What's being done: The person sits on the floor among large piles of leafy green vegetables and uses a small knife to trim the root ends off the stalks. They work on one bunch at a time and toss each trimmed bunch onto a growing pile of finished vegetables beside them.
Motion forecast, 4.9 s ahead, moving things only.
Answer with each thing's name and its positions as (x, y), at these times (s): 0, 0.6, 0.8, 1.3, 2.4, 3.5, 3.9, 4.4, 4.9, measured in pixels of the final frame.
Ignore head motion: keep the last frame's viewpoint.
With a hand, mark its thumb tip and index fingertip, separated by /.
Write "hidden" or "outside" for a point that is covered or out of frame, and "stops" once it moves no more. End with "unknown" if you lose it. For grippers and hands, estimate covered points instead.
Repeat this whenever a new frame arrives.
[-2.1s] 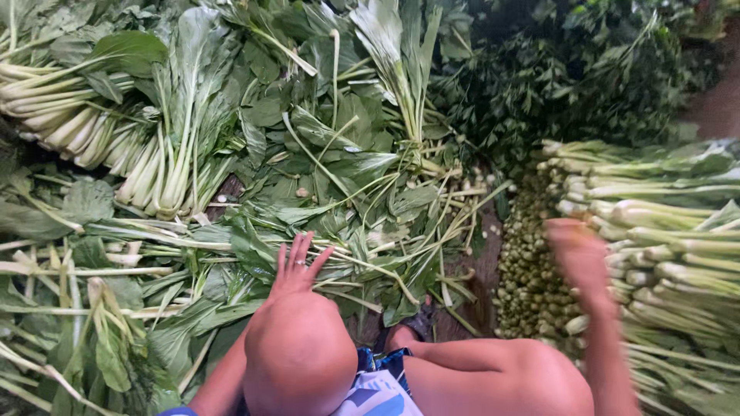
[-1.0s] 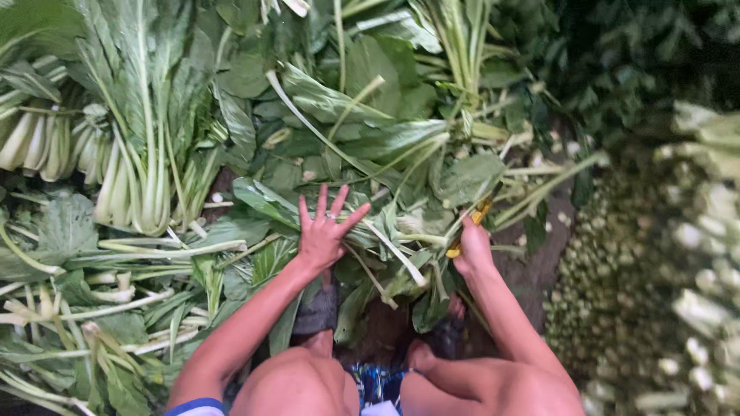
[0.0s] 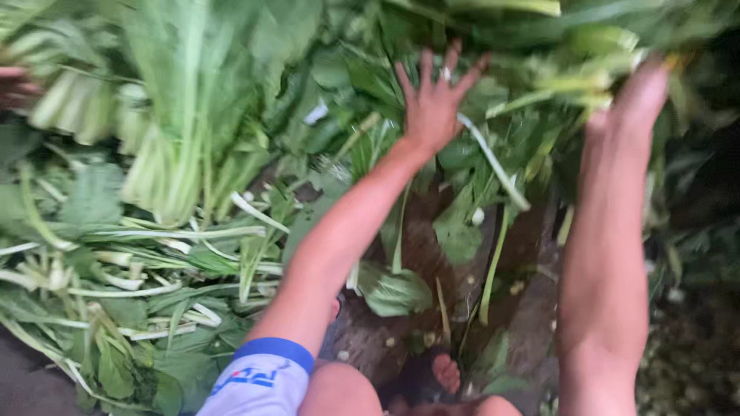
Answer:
yellow-handled knife: (673, 61) (623, 198) (648, 206) (392, 99) (353, 133) (588, 268) (486, 294) (450, 289) (442, 295)
heap of loose leaves and stems: (543, 81) (529, 114) (510, 129) stops
large bunch of untrimmed greens: (185, 116) (185, 116) (185, 116) (185, 116) (268, 97) (327, 208) (304, 203) (290, 233) (290, 233)
leafy green stalk: hidden hidden hidden hidden hidden hidden hidden (328, 197) (270, 288)
left hand: (463, 122)/(488, 52) (431, 162)/(450, 105) (344, 176)/(337, 148) (200, 90)/(169, 92) (303, 176)/(306, 153) (394, 329)/(401, 306) (389, 256)/(399, 247) (364, 223)/(371, 186) (351, 298)/(342, 253)
right hand: (683, 15)/outside (607, 175)/(619, 157) (608, 179)/(631, 159) (367, 122)/(359, 110) (331, 139)/(331, 146) (565, 280)/(568, 263) (465, 292)/(463, 280) (444, 293)/(436, 273) (437, 292)/(431, 284)

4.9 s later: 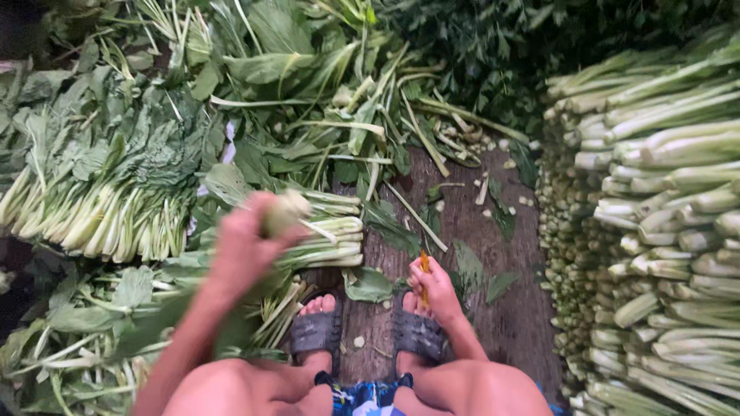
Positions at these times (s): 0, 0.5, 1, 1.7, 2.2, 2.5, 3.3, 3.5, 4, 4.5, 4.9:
yellow-handled knife: (424, 268) (398, 254) (414, 237) (432, 256) (474, 253) (611, 266) (499, 264) (479, 274) (425, 282) (421, 273) (445, 263)
leafy green stalk: (249, 248) (351, 260) (355, 265) (385, 279) (408, 289) (504, 273) (490, 297) (472, 301) (423, 295) (427, 292) (438, 291)
leafy green stalk: hidden hidden hidden hidden hidden hidden (316, 255) (300, 245) (331, 274) (339, 276) (376, 278)
left hand: (306, 234)/(286, 209) (377, 262)/(369, 240) (377, 271)/(369, 252) (386, 287)/(382, 265) (364, 253)/(358, 234) (306, 266)/(298, 264) (374, 258)/(371, 240) (371, 249)/(355, 235) (398, 282)/(380, 254) (393, 286)/(375, 259) (396, 263)/(402, 229)
right hand: (417, 266)/(412, 266) (397, 256)/(416, 261) (410, 245)/(415, 249) (406, 277)/(410, 260) (460, 263)/(458, 260) (652, 270)/(608, 253) (463, 277)/(478, 266) (447, 286)/(460, 276) (403, 301)/(414, 280) (407, 298)/(413, 282) (414, 302)/(415, 270)

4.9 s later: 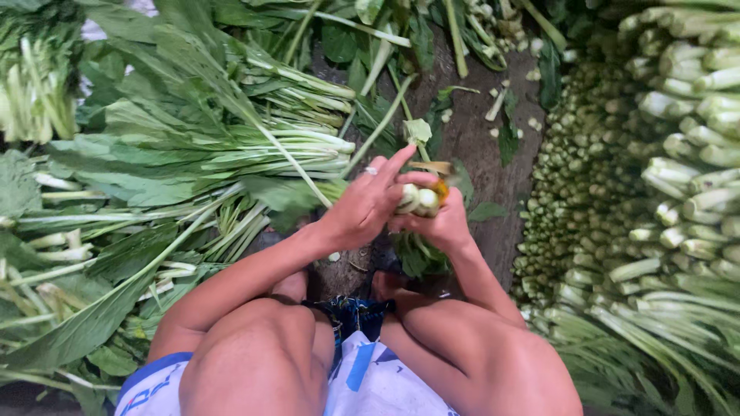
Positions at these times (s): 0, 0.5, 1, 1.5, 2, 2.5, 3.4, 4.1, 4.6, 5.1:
yellow-handled knife: (441, 185) (561, 202) (672, 225) (513, 197) (421, 198) (398, 186) (559, 154) (579, 177) (494, 173) (501, 171)
leafy green stalk: (427, 214) (477, 235) (548, 225) (487, 223) (423, 209) (408, 199) (490, 186) (491, 203) (456, 206) (463, 207)
leafy green stalk: (364, 196) (458, 209) (541, 209) (476, 211) (409, 198) (396, 191) (482, 178) (487, 191) (438, 196) (448, 199)
leafy green stalk: hidden hidden (277, 164) (253, 172) (267, 180) (270, 192) outside (306, 83) (412, 163) (432, 175)
left hand: (402, 189)/(408, 145) (392, 200)/(388, 180) (344, 164)/(346, 150) (337, 174)/(330, 155) (377, 189)/(358, 160) (378, 194)/(359, 169) outside (263, 51)/outside (430, 171)/(451, 138) (441, 186)/(458, 146)
right hand: (399, 222)/(404, 188) (513, 236)/(510, 193) (594, 209)/(635, 190) (464, 203)/(479, 186) (393, 212)/(403, 179) (375, 201)/(386, 175) (502, 167)/(517, 144) (507, 198)/(517, 171) (434, 198)/(450, 150) (444, 202)/(451, 153)

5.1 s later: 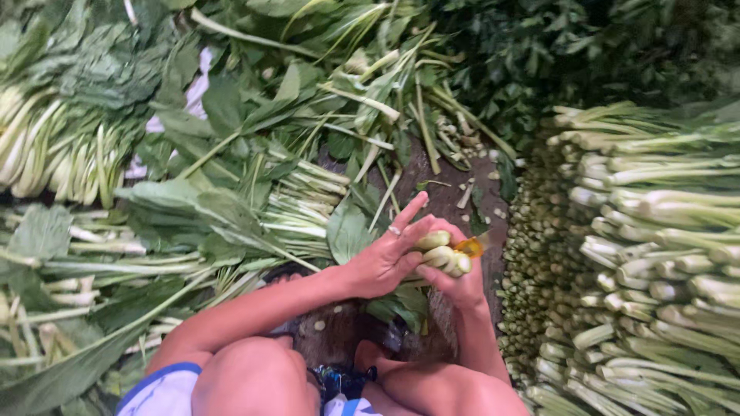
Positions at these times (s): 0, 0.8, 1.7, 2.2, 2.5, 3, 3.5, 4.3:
yellow-handled knife: (469, 246) (491, 257) (394, 267) (386, 265) (412, 240) (603, 259) outside (443, 104)
leafy green stalk: (439, 277) (466, 280) (403, 280) (394, 277) (413, 255) (507, 270) (548, 288) (395, 201)
leafy green stalk: (425, 269) (456, 269) (393, 276) (383, 273) (404, 244) (502, 257) (535, 270) (382, 194)
leafy green stalk: (410, 246) (462, 254) (408, 270) (400, 267) (406, 234) (505, 244) (535, 248) (373, 186)
leafy green stalk: hidden (277, 233) (293, 264) (294, 273) (299, 266) (145, 166) (330, 184) (342, 193)
left hand: (418, 256)/(431, 222) (325, 264)/(330, 242) (368, 264)/(372, 242) (358, 265)/(365, 255) (353, 263)/(355, 241) (135, 132)/(75, 104) (345, 105)/(347, 53) (386, 109)/(393, 81)
right hand: (422, 271)/(428, 230) (451, 260)/(469, 231) (374, 280)/(387, 237) (366, 275)/(379, 234) (385, 257)/(396, 223) (532, 261)/(552, 220) (595, 257)/(609, 162) (386, 144)/(398, 94)

